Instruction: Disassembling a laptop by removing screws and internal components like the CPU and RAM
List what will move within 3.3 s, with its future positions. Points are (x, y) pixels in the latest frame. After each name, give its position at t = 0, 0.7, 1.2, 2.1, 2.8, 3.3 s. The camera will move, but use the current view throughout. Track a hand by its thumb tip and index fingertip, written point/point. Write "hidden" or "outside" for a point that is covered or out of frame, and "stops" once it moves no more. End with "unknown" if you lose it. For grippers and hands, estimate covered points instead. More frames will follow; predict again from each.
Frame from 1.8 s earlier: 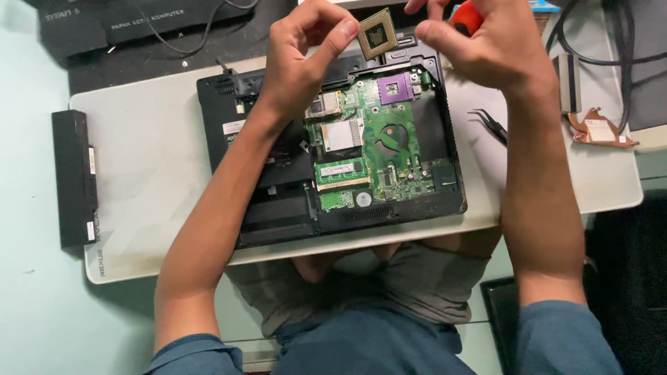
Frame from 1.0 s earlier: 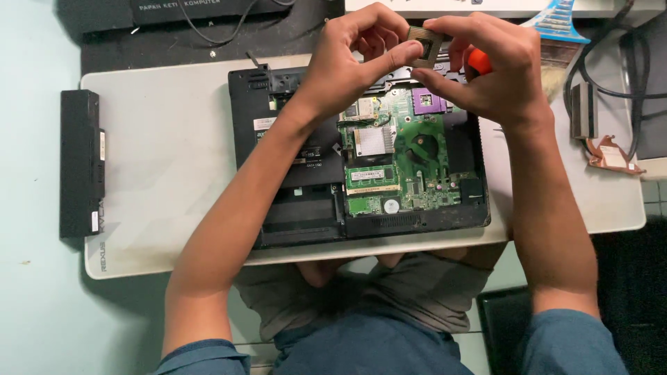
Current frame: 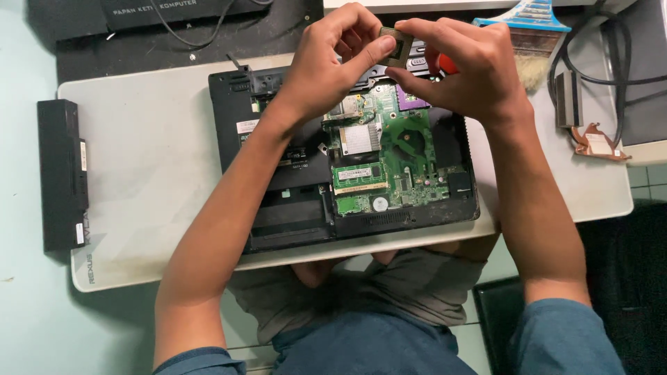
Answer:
square CPU chip: (395, 48) (390, 52) (369, 30) (193, 120) (175, 125) (175, 125)
orange and black screwdriver: (446, 64) (440, 67) (434, 65) (466, 35) (478, 23) (435, 38)
left hand: (393, 42)/(376, 46) (384, 46)/(379, 53) (368, 36)/(360, 34) (184, 121)/(182, 132) (304, 122)/(292, 114) (326, 47)/(321, 51)
right hand: (386, 64)/(401, 32) (386, 63)/(397, 34) (378, 77)/(390, 15) (477, 57)/(458, 25) (522, 23)/outside (453, 11)/(463, 6)

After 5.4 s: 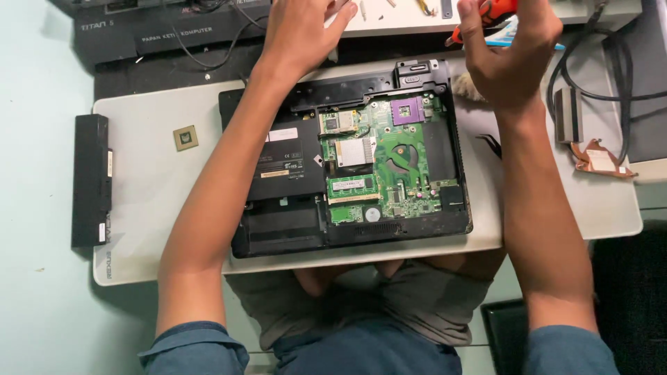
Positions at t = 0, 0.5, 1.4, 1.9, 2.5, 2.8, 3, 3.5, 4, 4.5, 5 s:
orange and black screwdriver: (486, 15) (455, 30) (401, 58) (389, 68) (388, 74) (411, 79) (396, 86) (379, 104) (357, 119) (358, 105) (359, 88)
left hand: (353, 9)/(330, 18) (371, 10)/(351, 23) (346, 84)/(349, 87) (343, 86)/(345, 89) (340, 78)/(343, 84) (337, 78)/(338, 80) (339, 84)/(338, 89) (338, 87)/(337, 89) stops

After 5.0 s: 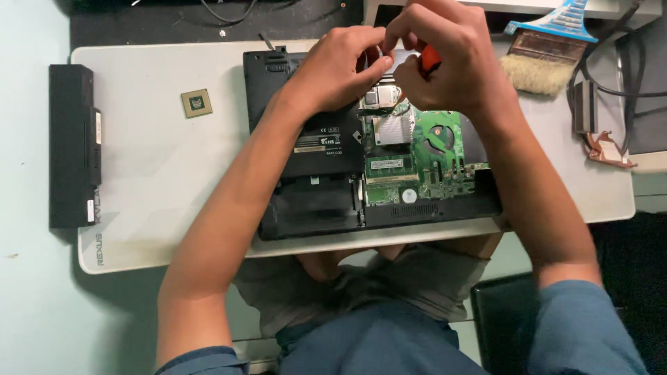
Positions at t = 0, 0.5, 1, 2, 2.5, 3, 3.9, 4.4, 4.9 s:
orange and black screwdriver: (427, 60) (442, 54) (429, 59) (426, 54) (404, 54) (406, 51) (420, 53) (428, 54) (425, 60)
left hand: (386, 62)/(382, 65) (422, 94)/(415, 82) (417, 88)/(424, 75) (423, 89)/(426, 78) (415, 91)/(411, 68) (412, 79)/(407, 61) (420, 94)/(414, 78) (415, 90)/(419, 69) (394, 79)/(407, 69)
right hand: (415, 61)/(396, 53) (418, 53)/(435, 24) (440, 57)/(407, 34) (425, 46)/(416, 36) (396, 46)/(403, 40) (406, 46)/(415, 42) unknown

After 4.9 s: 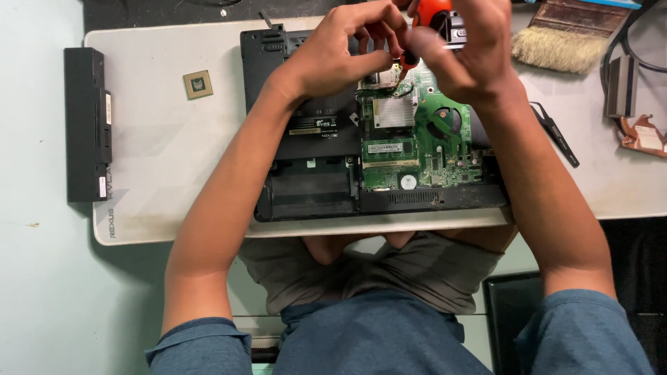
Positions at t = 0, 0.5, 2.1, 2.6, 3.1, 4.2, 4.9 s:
orange and black screwdriver: (420, 31) (410, 27) hidden hidden (461, 14) (422, 58) (452, 26)
small green wireless card: (379, 79) (379, 79) (379, 79) (379, 79) (379, 79) (378, 73) (387, 18)
left hand: (389, 54)/(402, 43) (391, 75)/(398, 48) (397, 28)/(393, 25) unknown
right hand: (403, 26)/(408, 6) (407, 39)/(405, 12) unknown

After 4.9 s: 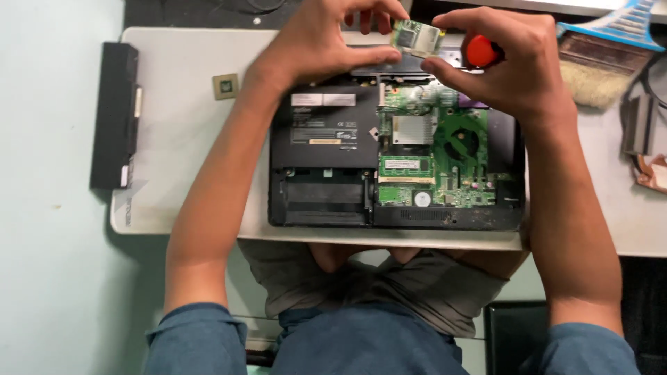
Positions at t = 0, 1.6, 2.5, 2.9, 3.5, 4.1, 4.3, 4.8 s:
orange and black screwdriver: (479, 51) (441, 61) (457, 65) (452, 64) (460, 94) (445, 108) (455, 109) hidden
small green wireless card: (418, 39) (226, 54) stops
left hand: (395, 56)/(395, 22) (370, 65)/(364, 66) (373, 67)/(363, 68) (372, 68)/(363, 68) (371, 69)/(362, 68) stops
right hand: (425, 56)/(442, 24) (427, 49)/(440, 44) (447, 56)/(446, 50) (440, 58)/(442, 51) (451, 105)/(490, 101) (436, 111)/(451, 111) (447, 113)/(454, 101) (451, 111)/(474, 126)

